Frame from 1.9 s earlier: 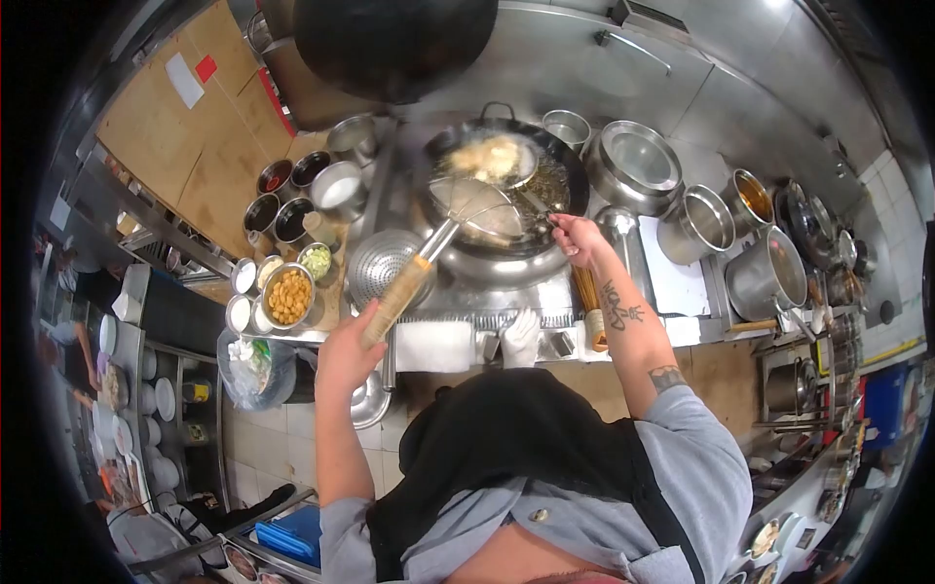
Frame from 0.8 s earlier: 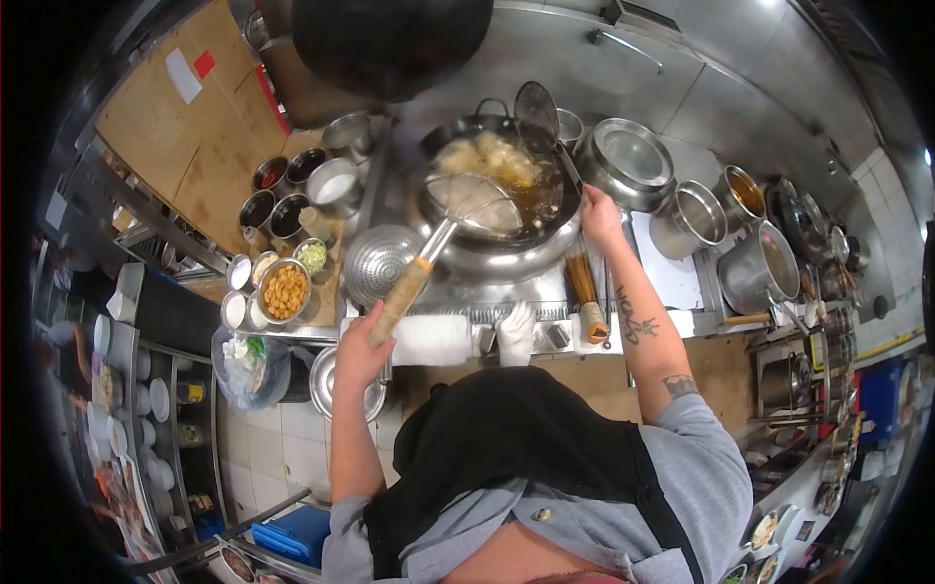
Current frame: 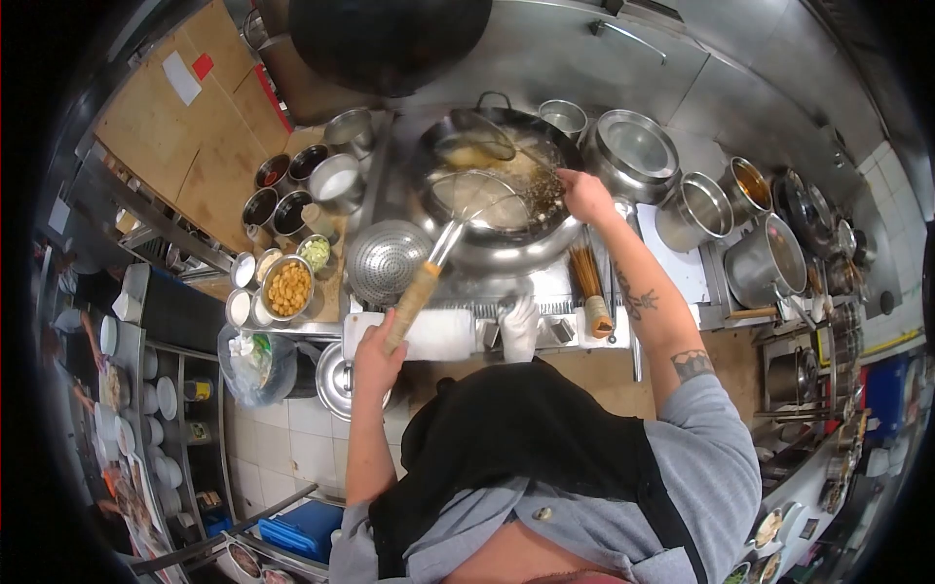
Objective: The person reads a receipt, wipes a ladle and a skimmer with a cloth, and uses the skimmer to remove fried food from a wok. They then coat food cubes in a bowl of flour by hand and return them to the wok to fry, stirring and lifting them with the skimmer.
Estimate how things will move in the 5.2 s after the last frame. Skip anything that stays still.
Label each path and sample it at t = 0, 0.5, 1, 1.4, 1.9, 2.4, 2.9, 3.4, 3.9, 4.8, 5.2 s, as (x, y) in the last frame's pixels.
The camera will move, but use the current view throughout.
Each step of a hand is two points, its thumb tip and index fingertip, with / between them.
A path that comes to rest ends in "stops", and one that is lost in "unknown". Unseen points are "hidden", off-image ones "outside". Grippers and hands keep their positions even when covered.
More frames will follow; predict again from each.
wire spider strainer with wooden handle: (444, 244) (427, 204) (427, 215) (432, 223) (432, 221) (440, 221) (416, 221) (429, 207) (423, 217) (430, 220) (421, 226)
fine mesh skimmer with metal handle: (494, 142) (585, 143) (536, 167) (508, 154) (550, 146) (528, 112) (472, 144) (484, 127) (540, 135) (511, 159) (534, 145)
left hand: (404, 345)/(392, 309) (370, 287)/(369, 254) (357, 312)/(356, 270) (371, 324)/(367, 283) (384, 311)/(378, 280) (387, 308)/(383, 275) (349, 309)/(351, 273) (361, 293)/(363, 260) (367, 307)/(362, 276) (366, 320)/(361, 284) (369, 319)/(363, 287)
right hand: (569, 186)/(561, 173) (625, 208)/(624, 188) (589, 210)/(579, 200) (555, 203)/(547, 199) (596, 198)/(595, 195) (595, 174)/(592, 160) (560, 183)/(547, 168) (570, 182)/(558, 164) (607, 201)/(599, 182) (564, 209)/(555, 207) (592, 192)/(587, 196)

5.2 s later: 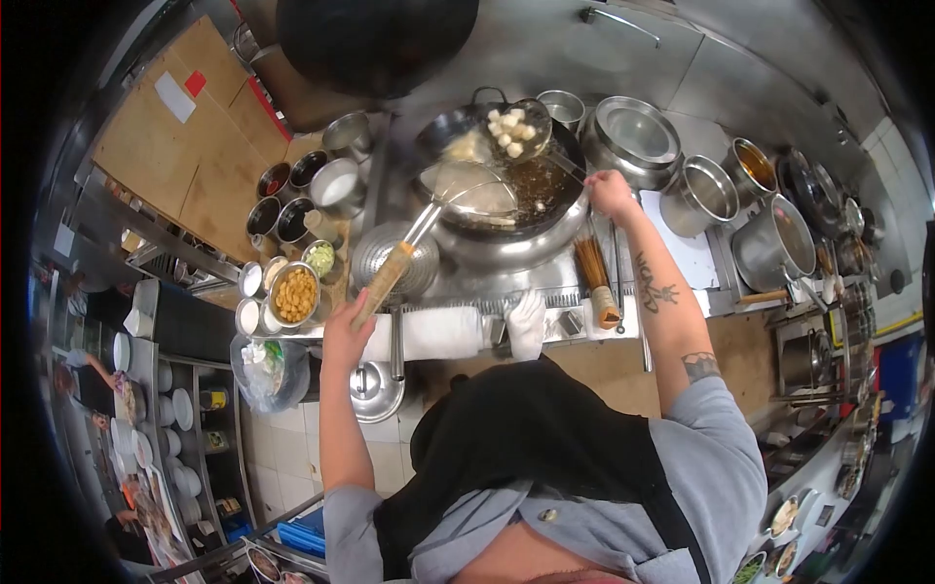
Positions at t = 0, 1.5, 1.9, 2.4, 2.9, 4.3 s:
wire spider strainer with wooden handle: (419, 226) (440, 219) (439, 219) (442, 218) (445, 228) (452, 232)
fine mesh skimmer with metal handle: (529, 137) (610, 97) (587, 143) (563, 186) (598, 150) (642, 166)
left hand: (373, 322)/(365, 290) (392, 319)/(372, 289) (400, 316)/(383, 285) (390, 320)/(381, 283) (405, 334)/(393, 298) (399, 324)/(388, 299)
right hand: (591, 182)/(586, 186) (640, 173)/(642, 159) (619, 236)/(621, 220) (589, 273)/(581, 262) (632, 228)/(623, 223) (655, 246)/(664, 231)

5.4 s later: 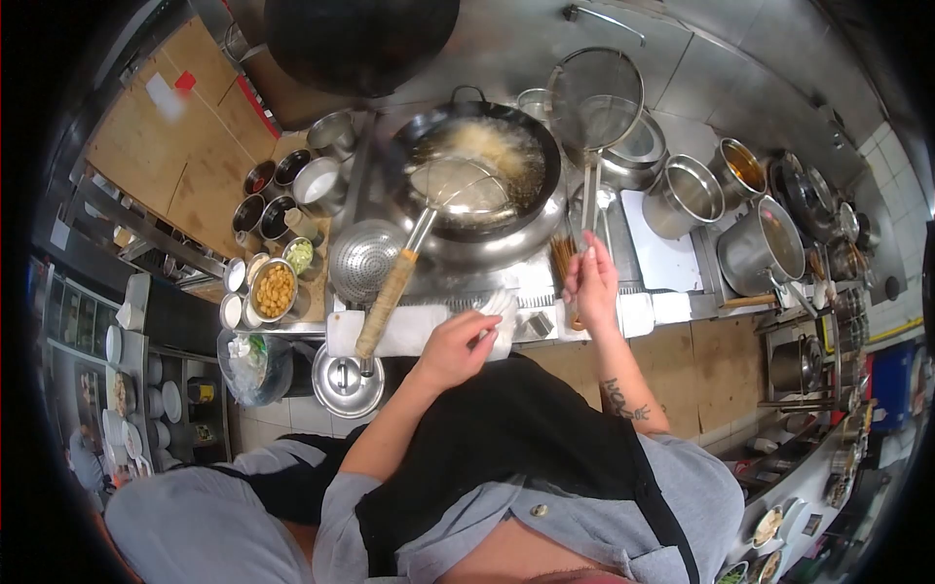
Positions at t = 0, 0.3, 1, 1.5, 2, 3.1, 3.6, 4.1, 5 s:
wire spider strainer with wooden handle: (419, 234) (419, 234) (419, 234) (419, 234) (419, 234) (419, 234) (419, 234) (419, 234) (409, 253)
fine mesh skimmer with metal handle: (595, 120) (633, 116) (328, 188) (276, 266) (179, 212) (190, 150) stops
left hand: (491, 335)/(497, 321) (488, 342)/(492, 328) (400, 290)/(406, 269) (268, 297)/(263, 287) (148, 149)/(149, 153) (160, 110)/(160, 118) (158, 164)/(162, 159) (369, 324)/(373, 303) (389, 325)/(378, 297)
right hand: (589, 249)/(584, 232) (626, 228)/(639, 206) (432, 290)/(407, 278) (349, 345)/(331, 345) (306, 312)/(303, 302) (350, 315)/(363, 302) (362, 340)/(375, 327) (425, 413)/(434, 395) (561, 482)/(565, 464)

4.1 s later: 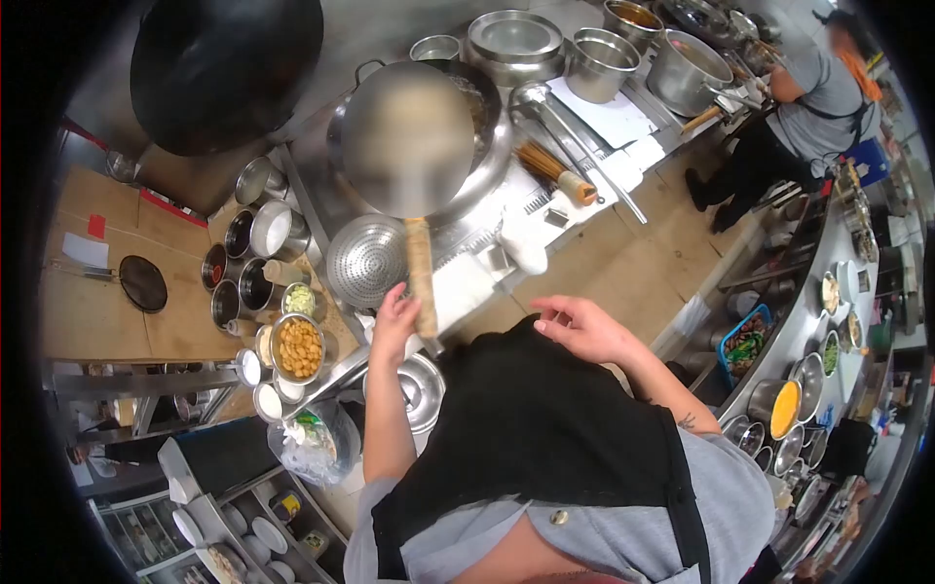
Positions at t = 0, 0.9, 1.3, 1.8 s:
wire spider strainer with wooden handle: (416, 226) (408, 223) (403, 191) (475, 191)
left hand: (418, 301)/(405, 284) (433, 293)/(405, 277) (427, 288)/(398, 276) (543, 237)/(535, 211)
right hand: (541, 326)/(533, 308) (675, 320)/(665, 306) (645, 326)/(638, 311) (642, 336)/(642, 329)

